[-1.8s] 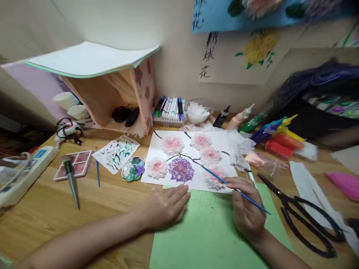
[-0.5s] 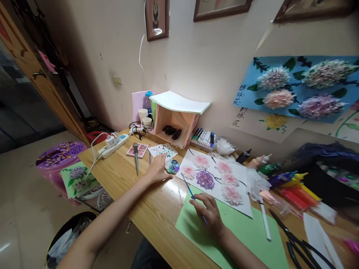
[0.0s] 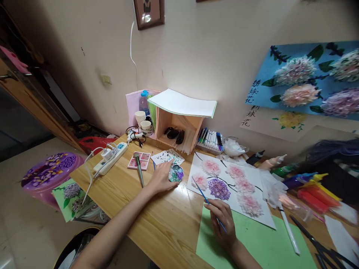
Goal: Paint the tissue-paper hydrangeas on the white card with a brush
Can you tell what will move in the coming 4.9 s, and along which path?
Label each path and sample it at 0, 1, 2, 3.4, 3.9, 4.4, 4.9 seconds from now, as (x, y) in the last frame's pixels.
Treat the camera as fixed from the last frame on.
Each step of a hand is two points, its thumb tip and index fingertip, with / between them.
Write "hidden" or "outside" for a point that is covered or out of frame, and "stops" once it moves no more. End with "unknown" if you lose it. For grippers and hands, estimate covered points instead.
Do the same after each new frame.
thin blue paintbrush: (208, 203) (188, 195) (176, 175) (177, 178) (177, 180) (181, 159) (177, 158)
small paint-covered palette: (175, 173) (158, 162) (158, 156) stops
left hand: (178, 182)/(175, 159) (163, 166)/(154, 153) (163, 159)/(154, 148) (165, 168)/(166, 168) (164, 167)/(166, 168) (166, 166)/(164, 165) (165, 168)/(165, 169)
right hand: (212, 212)/(204, 206) (191, 205)/(183, 196) (178, 180)/(173, 174) (180, 185)/(177, 184) (183, 183)/(179, 190) (187, 157)/(182, 160) (180, 155)/(179, 161)

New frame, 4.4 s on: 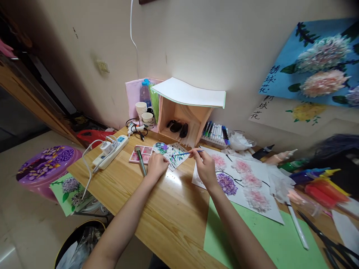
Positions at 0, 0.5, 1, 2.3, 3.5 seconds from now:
thin blue paintbrush: (187, 153) (183, 151) (187, 156) (186, 170) (190, 164)
right hand: (194, 151)/(189, 154) (187, 149)/(184, 155) (189, 148)/(187, 156) (189, 181)/(185, 177) (178, 169)/(176, 161)

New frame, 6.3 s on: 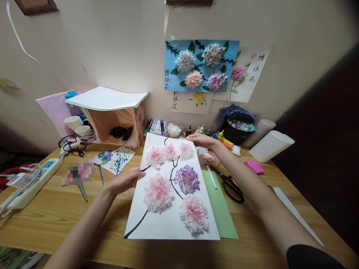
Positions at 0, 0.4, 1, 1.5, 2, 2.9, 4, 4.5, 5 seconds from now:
white card with tissue-paper hydrangeas: (171, 185) (158, 179) (155, 174) (162, 173) (162, 170) (160, 169) (161, 169) stops
left hand: (146, 174)/(151, 172) (138, 187)/(141, 178) (145, 189)/(143, 179) (162, 188)/(160, 187) (163, 184)/(163, 187) (163, 186)/(161, 188) (165, 186)/(172, 191) (134, 172)/(142, 176) (112, 180)/(112, 184)
right hand: (186, 140)/(185, 141) (194, 162)/(190, 170) (193, 158)/(193, 164) (190, 153)/(190, 154) (190, 152)/(186, 151) (174, 160)/(170, 162) (187, 144)/(190, 148) (194, 167)/(192, 168) (174, 159)/(173, 155)

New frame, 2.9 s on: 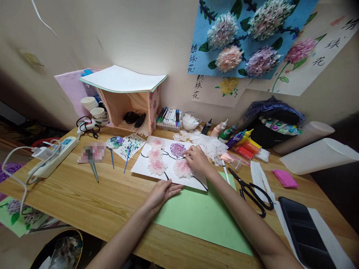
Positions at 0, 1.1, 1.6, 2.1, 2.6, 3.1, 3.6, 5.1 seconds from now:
thin blue paintbrush: (127, 160) (127, 160) (127, 160) (127, 160) (127, 160) (202, 132) (198, 136) (197, 138)
left hand: (172, 179)/(169, 182) (174, 181)/(181, 187) (144, 162)/(151, 167) (121, 166)/(121, 169) (125, 170)/(125, 174) (156, 157)/(156, 166) (147, 159)/(146, 167) (147, 159)/(146, 166)
right hand: (187, 155)/(182, 156) (207, 140)/(210, 146) (210, 167)/(207, 166) (188, 154)/(186, 150) (157, 159)/(147, 155) (199, 134)/(194, 135) (199, 134)/(195, 139) (194, 137)/(191, 140)

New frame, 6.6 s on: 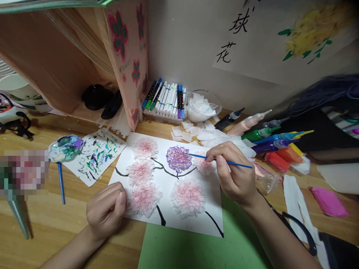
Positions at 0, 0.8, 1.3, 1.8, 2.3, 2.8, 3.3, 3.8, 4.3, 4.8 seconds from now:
thin blue paintbrush: (221, 161) (231, 158) (232, 159) (229, 159) (228, 163) (223, 164) (224, 165) (225, 166) (216, 165) (220, 161)
right hand: (217, 158)/(209, 164) (228, 153)/(215, 163) (231, 153)/(218, 164) (225, 153)/(215, 165) (223, 157)/(214, 168) (219, 160)/(210, 171) (217, 161)/(211, 171) (220, 162)/(209, 170) (212, 163)/(202, 166) (215, 159)/(204, 162)

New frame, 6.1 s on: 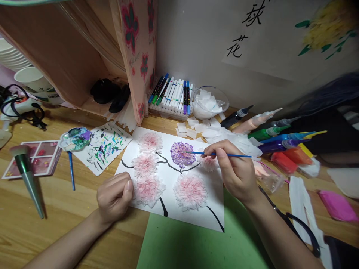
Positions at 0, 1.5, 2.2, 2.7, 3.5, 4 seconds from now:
thin blue paintbrush: (220, 154) (218, 145) (231, 146) (235, 169) (220, 171) (225, 168)
right hand: (217, 151)/(207, 156) (223, 140)/(211, 147) (237, 139)/(222, 149) (240, 161)/(225, 173) (227, 163)/(217, 173) (229, 161)/(218, 173)

